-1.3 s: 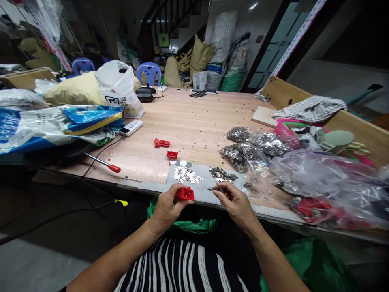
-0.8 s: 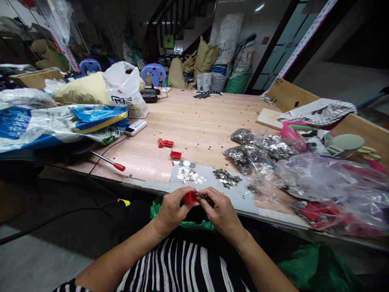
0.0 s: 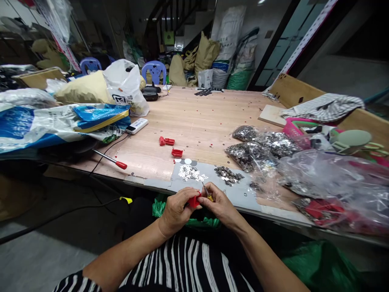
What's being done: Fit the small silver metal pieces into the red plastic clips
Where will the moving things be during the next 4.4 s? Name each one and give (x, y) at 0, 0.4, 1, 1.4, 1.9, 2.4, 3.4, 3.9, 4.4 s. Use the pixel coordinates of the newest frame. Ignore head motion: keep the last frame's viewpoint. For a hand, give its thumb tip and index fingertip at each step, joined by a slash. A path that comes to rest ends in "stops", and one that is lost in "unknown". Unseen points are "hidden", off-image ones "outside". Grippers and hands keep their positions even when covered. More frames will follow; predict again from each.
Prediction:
red plastic clip: (194, 202) (196, 206) (188, 189) (185, 188) (185, 188) (191, 190) (192, 194) (192, 195) (190, 189)
small yellow-handled metal tool: (207, 193) (209, 199) (214, 182) (216, 178) (219, 174) (206, 184) stops
small silver metal piece: hidden hidden hidden hidden (214, 173) (198, 184) hidden hidden hidden
left hand: (200, 206)/(201, 195) (203, 212)/(203, 199) (194, 194)/(190, 186) (190, 193)/(187, 184) (191, 192)/(187, 183) (196, 194)/(193, 185) (198, 196)/(196, 187) (197, 198)/(196, 188) (196, 194)/(193, 186)
right hand: (198, 197)/(204, 198) (203, 203)/(205, 200) (208, 183)/(207, 183) (208, 178)/(208, 179) (215, 175)/(214, 175) (198, 185)/(200, 189) (198, 185)/(202, 191) (196, 188)/(202, 193) (205, 190)/(200, 188)

